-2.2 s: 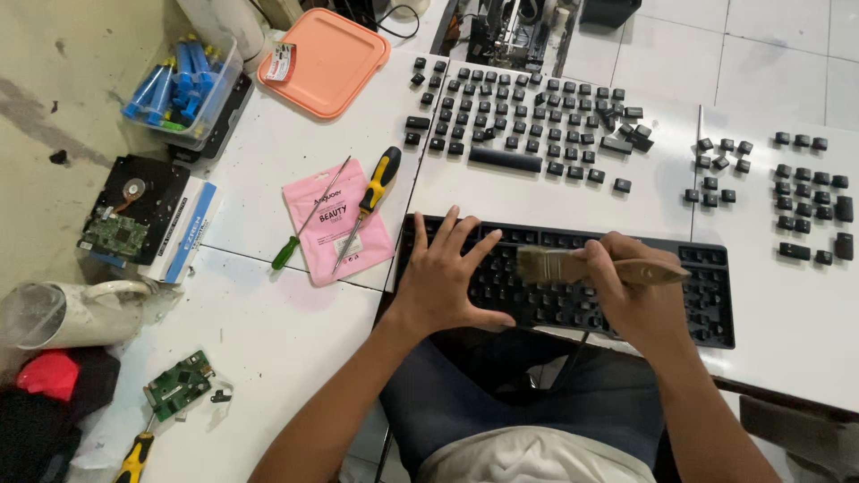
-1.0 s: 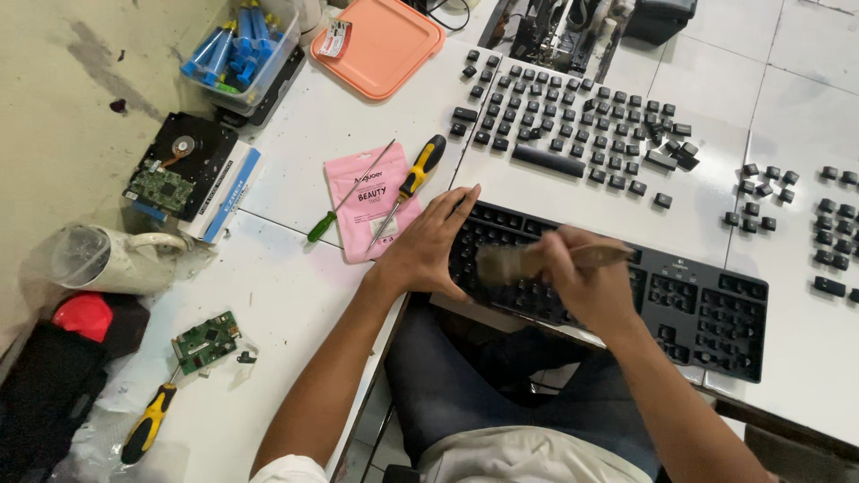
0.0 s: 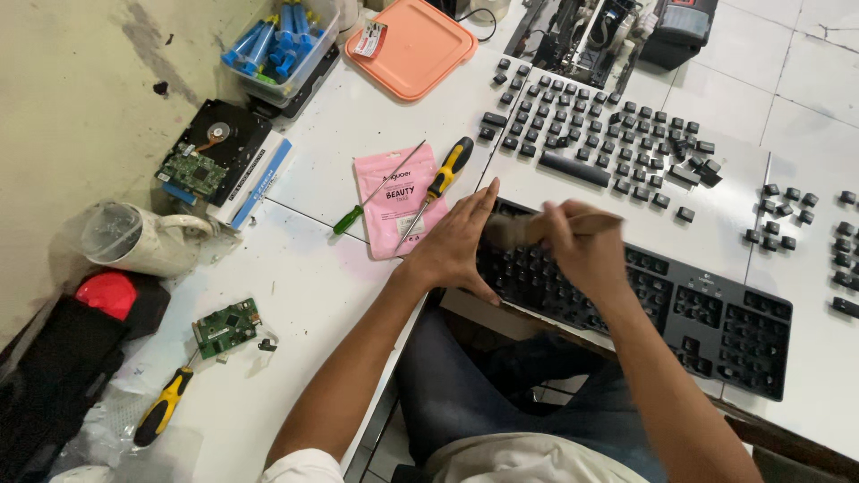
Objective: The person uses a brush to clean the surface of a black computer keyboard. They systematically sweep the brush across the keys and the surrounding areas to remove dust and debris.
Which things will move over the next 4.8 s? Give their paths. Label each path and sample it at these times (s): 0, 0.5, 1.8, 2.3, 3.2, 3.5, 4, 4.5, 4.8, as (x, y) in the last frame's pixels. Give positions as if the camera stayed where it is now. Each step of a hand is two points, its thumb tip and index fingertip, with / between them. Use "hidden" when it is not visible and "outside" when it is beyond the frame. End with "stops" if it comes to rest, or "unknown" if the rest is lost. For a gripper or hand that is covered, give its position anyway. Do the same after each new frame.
wooden-handled paintbrush: (550, 228) (537, 234) (556, 252) (574, 276) (738, 295) (732, 333) (543, 200) (797, 311) (781, 354)
left hand: (498, 312)/(497, 181) (497, 310)/(493, 179) (496, 305)/(497, 182) (495, 305)/(500, 187) (495, 303)/(499, 188) (600, 370)/(621, 306) (579, 346)/(607, 282) (584, 353)/(601, 282) (595, 335)/(605, 285)
right hand: (542, 204)/(544, 238) (523, 206)/(531, 244) (544, 234)/(559, 272) (562, 263)/(567, 282) (736, 276)/(721, 276) (722, 311)/(701, 335) (534, 191)/(538, 202) (787, 308)/(796, 323) (763, 341)/(758, 361)

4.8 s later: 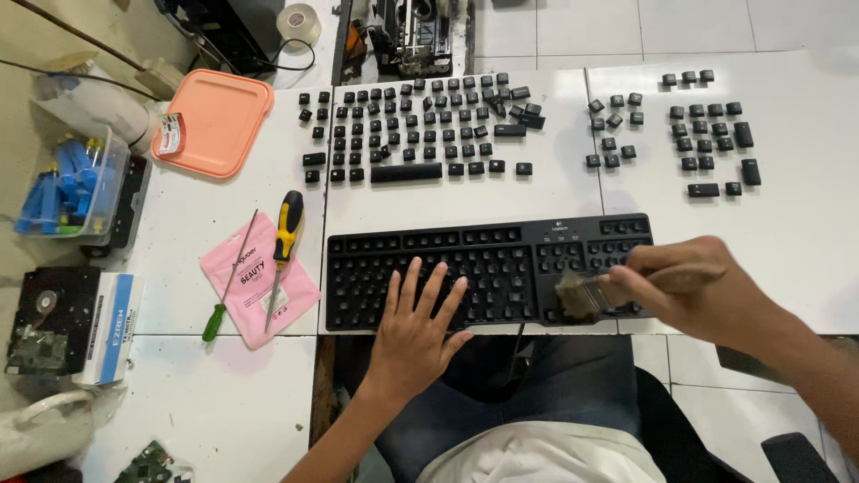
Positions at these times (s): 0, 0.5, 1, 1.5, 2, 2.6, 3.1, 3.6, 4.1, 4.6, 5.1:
wooden-handled paintbrush: (636, 284) (552, 298) (497, 306) (466, 340) (450, 277) (372, 311) (367, 332) (349, 232) (390, 223) (518, 271) (551, 286)
left hand: (475, 333)/(465, 281) (474, 330)/(465, 276) (458, 350)/(453, 281) (411, 289)/(427, 265) (362, 280)/(363, 268) (335, 271)/(348, 257) (331, 268)/(333, 242) (418, 307)/(395, 277) (417, 302)/(391, 274) (415, 305)/(407, 268) (466, 340)/(467, 292)
right hand: (616, 279)/(622, 298) (527, 284)/(546, 316) (476, 294)/(523, 321) (445, 326)/(476, 351) (439, 261)/(445, 293) (352, 302)/(383, 333) (348, 318)/(375, 340) (330, 229)/(344, 240) (381, 222)/(405, 234) (497, 273)/(501, 277) (536, 275)/(539, 296)

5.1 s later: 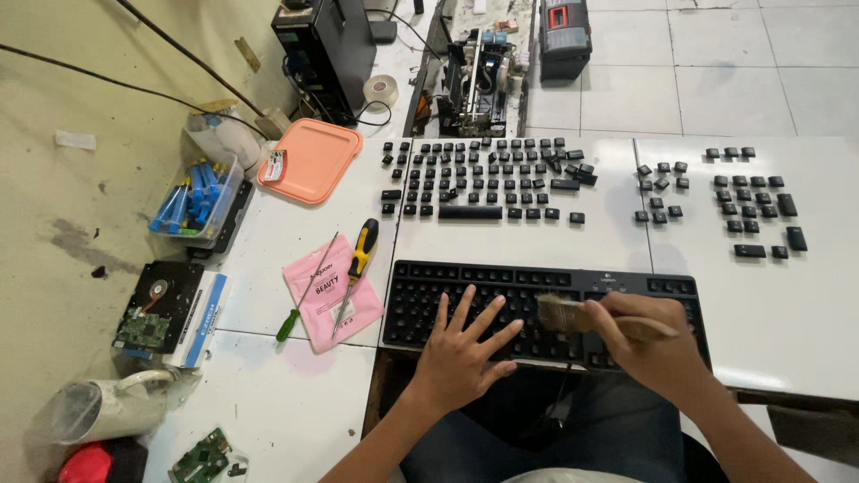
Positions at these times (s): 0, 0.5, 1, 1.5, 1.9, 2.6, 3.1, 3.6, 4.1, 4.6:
wooden-handled paintbrush: (604, 319) (612, 316) (593, 359) (587, 356) (558, 341) (568, 332) (575, 329) (586, 323) (634, 298) (615, 329)
left hand: (517, 367)/(521, 322) (517, 365)/(520, 321) (517, 365)/(520, 323) (517, 366)/(520, 323) (516, 363)/(520, 319) (517, 363)/(520, 316) (517, 363)/(522, 316) (517, 361)/(520, 315) (537, 361)/(534, 311) (538, 359)/(536, 310)
right hand: (590, 308)/(592, 329) (596, 301)/(587, 320) (573, 337)/(596, 373) (564, 339)/(595, 369) (537, 342)/(554, 354) (551, 327)/(575, 350) (559, 320)/(585, 343) (571, 311)/(596, 335) (623, 283)/(613, 306) (596, 303)/(612, 338)

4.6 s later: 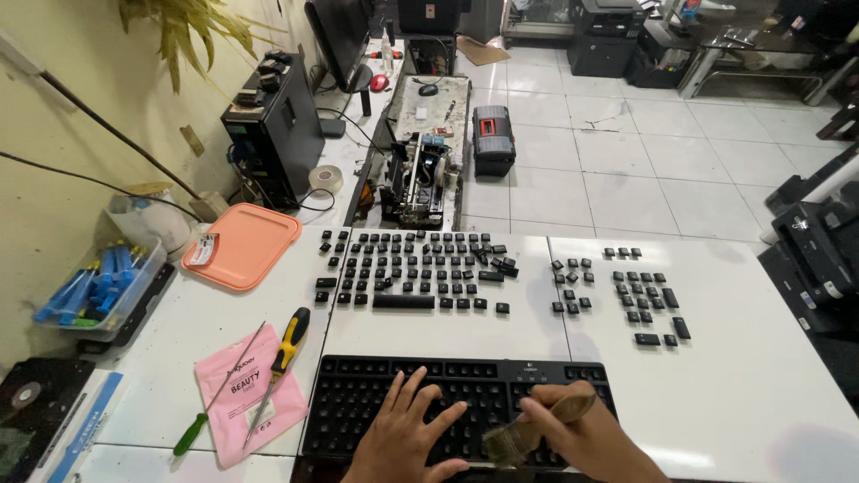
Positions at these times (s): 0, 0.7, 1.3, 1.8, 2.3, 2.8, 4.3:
wooden-handled paintbrush: (538, 425) (565, 405) (546, 414) (557, 400) (534, 421) (562, 434) (677, 428)
right hand: (520, 399)/(537, 435) (551, 391)/(555, 420) (531, 395)/(525, 424) (543, 385)/(544, 414) (518, 400)/(536, 438) (549, 414)/(537, 438) (654, 407)/(646, 424)

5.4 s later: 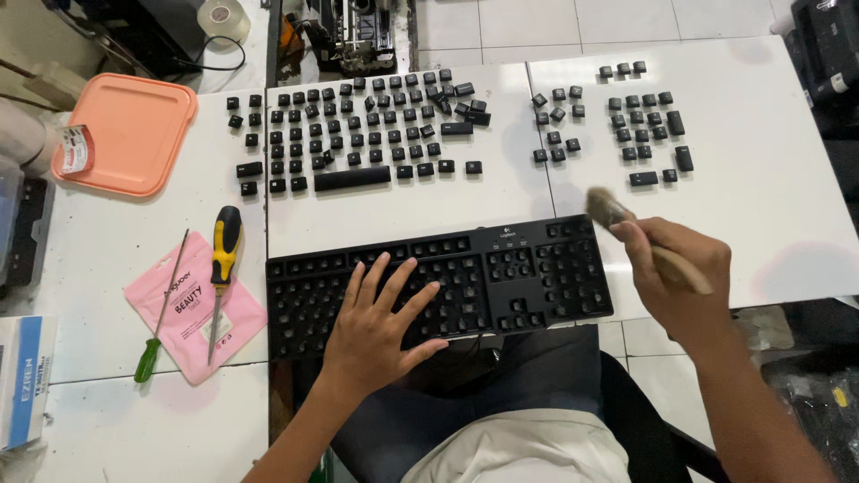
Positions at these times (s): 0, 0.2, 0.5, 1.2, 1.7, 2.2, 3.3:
wooden-handled paintbrush: (648, 241) (608, 267) (655, 239) (644, 248) (622, 265) (675, 258) (552, 304)
right hand: (627, 228)/(614, 235) (602, 253)/(591, 262) (647, 217)/(626, 231) (625, 244)/(620, 239) (612, 254)/(612, 256) (653, 239)/(653, 243) (538, 291)/(533, 292)

